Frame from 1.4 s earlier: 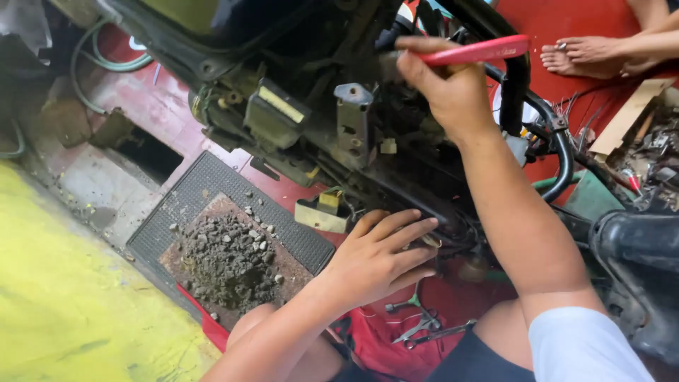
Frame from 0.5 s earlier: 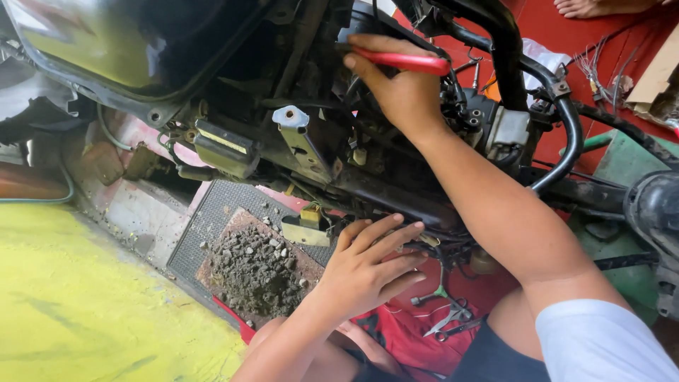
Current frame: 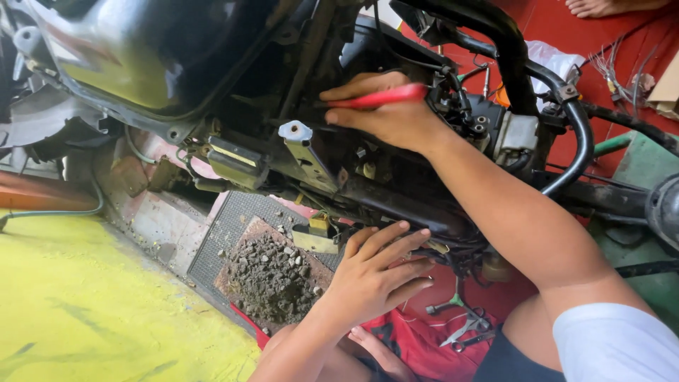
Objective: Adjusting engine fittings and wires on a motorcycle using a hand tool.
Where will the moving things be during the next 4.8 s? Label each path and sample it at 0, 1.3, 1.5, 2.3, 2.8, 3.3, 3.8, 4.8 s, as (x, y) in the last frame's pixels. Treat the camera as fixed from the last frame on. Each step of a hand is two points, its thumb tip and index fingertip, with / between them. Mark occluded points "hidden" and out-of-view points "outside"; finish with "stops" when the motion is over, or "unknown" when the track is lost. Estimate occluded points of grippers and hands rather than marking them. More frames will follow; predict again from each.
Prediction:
red-handled paintbrush: (363, 102) (421, 137) (446, 130) (433, 152) (414, 145) (412, 130) (444, 93) (355, 120)
left hand: (429, 280)/(429, 260) (436, 228)/(434, 199) (422, 206)/(418, 177) (437, 211)/(417, 188) (430, 274)/(423, 250) (402, 330)/(396, 302) (377, 337)/(372, 309) (371, 335)/(364, 303)
right hand: (333, 121)/(327, 101) (416, 151)/(411, 141) (439, 146)/(439, 132) (437, 153)/(441, 148) (420, 163)/(430, 155) (405, 143)/(396, 131) (420, 108)/(427, 100) (368, 149)/(366, 131)

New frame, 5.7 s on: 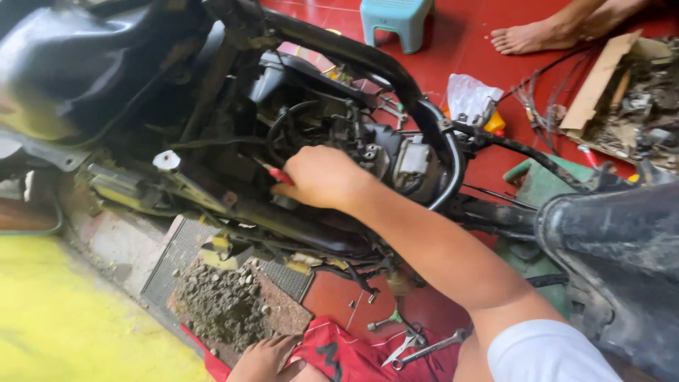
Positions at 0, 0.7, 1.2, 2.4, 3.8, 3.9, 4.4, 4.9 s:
red-handled paintbrush: (276, 173) (328, 134) (324, 118) (326, 87) (348, 74) (349, 74) (337, 83) (331, 85)
left hand: (301, 364)/(300, 336) (308, 374)/(307, 343) (312, 377)/(310, 345) (316, 377)/(310, 347) stops
right hand: (278, 191)/(303, 187) (313, 154)/(328, 155) (299, 134)/(313, 133) (297, 95)/(320, 97) (333, 78)/(358, 85) (331, 68)/(350, 87) (324, 91)/(340, 95) (316, 79)/(328, 86)

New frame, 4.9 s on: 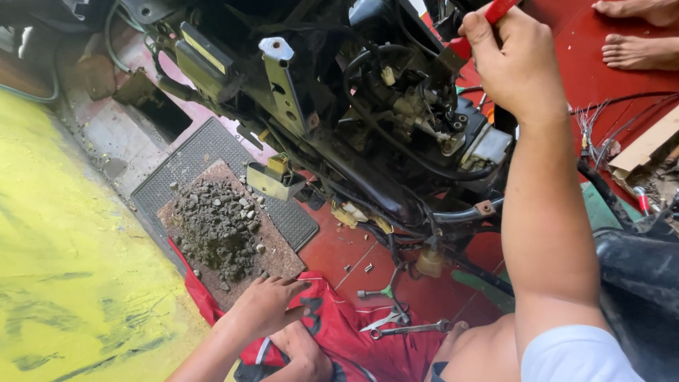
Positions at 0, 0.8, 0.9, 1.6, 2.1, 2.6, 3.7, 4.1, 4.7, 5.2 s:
red-handled paintbrush: (477, 30) (468, 32) (467, 31) (465, 36) (476, 18) (451, 28) (409, 54) (378, 104) (332, 135) (357, 194)
left hand: (304, 313)/(306, 284) (307, 311)/(310, 281) (307, 311)/(308, 283) (307, 312)/(308, 284) (308, 311)/(309, 282) (306, 311)/(306, 283) (307, 308)/(306, 280) (310, 306)/(308, 277) (305, 240)/(309, 230) (359, 220)/(358, 193)
right hand: (470, 15)/(469, 31) (452, 28)/(448, 56) (449, 29)/(447, 46) (453, 32)/(443, 54) (451, 20)/(458, 17) (431, 32)/(434, 42) (395, 75)/(396, 67) (368, 125)/(364, 131) (335, 157)/(348, 143) (359, 218)/(355, 192)

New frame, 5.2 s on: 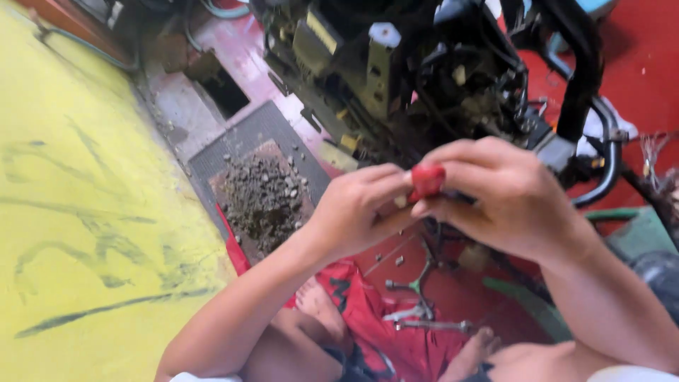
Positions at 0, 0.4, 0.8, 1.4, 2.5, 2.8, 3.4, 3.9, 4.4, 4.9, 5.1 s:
red-handled paintbrush: (424, 183) (334, 209) (354, 225) (429, 221) (412, 212) (411, 215) (440, 215) (429, 224) (445, 225) (472, 226) (469, 246)
left hand: (420, 208)/(424, 183) (346, 215)/(338, 206) (376, 211)/(374, 191) (409, 213)/(402, 191) (387, 266)/(386, 246) (378, 249)/(375, 232) (374, 255)/(378, 237) (366, 261)/(373, 245) (372, 271)/(377, 256) (376, 274)/(381, 261) (374, 281)/(382, 265)
right hand: (423, 205)/(425, 180) (429, 237)/(427, 194) (393, 262)/(387, 232) (417, 228)/(415, 212) (405, 222)/(406, 207) (403, 218)/(404, 210) (427, 213)/(434, 208) (420, 226)/(425, 221) (435, 221)/(438, 220) (461, 217)/(463, 215) (458, 248)/(458, 237)

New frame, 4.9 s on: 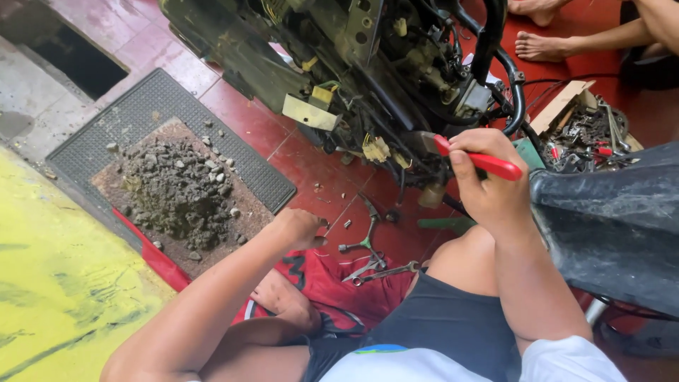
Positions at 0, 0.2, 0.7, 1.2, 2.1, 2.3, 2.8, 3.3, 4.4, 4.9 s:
red-handled paintbrush: (465, 155) (459, 175) (456, 213) (429, 238) (467, 218) (455, 211) (502, 210) (468, 213) (470, 197) (477, 137)
left hand: (322, 240)/(322, 227) (327, 246)/(328, 229) (449, 282)/(451, 251) (409, 191)/(425, 175) (405, 204)/(418, 200) (406, 206)/(420, 200) (407, 213)/(419, 207) (405, 215)/(417, 207) (422, 161)/(437, 130) (421, 166)/(440, 129)
right hand: (455, 148)/(453, 148) (447, 181)/(449, 169) (444, 212)/(443, 208) (425, 232)/(425, 226) (458, 210)/(451, 207) (443, 206)/(441, 202) (492, 203)/(486, 197) (451, 205)/(457, 198) (448, 191)/(454, 181) (456, 161)/(458, 160)

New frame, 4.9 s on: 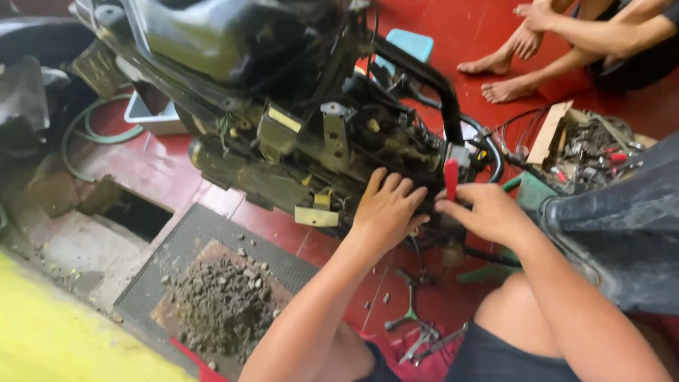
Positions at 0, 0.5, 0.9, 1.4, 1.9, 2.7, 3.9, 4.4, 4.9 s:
red-handled paintbrush: (451, 183) (445, 93) (469, 93) (446, 87) (399, 103) (366, 70) (365, 69) (373, 66) (373, 65)
left hand: (421, 221)/(421, 190) (424, 212)/(412, 193) (428, 201)/(408, 192) (429, 201)/(413, 190) (427, 204)/(412, 186) (424, 197)/(416, 179) (437, 211)/(424, 187) (434, 209)/(423, 192) (432, 206)/(421, 190)
right hand: (444, 207)/(447, 204) (425, 96)/(432, 88) (454, 103)/(452, 100) (432, 99)/(434, 95) (385, 110)/(386, 102) (358, 78)/(352, 73) (349, 73)/(341, 69) (353, 69)/(348, 62) (356, 69)/(352, 62)

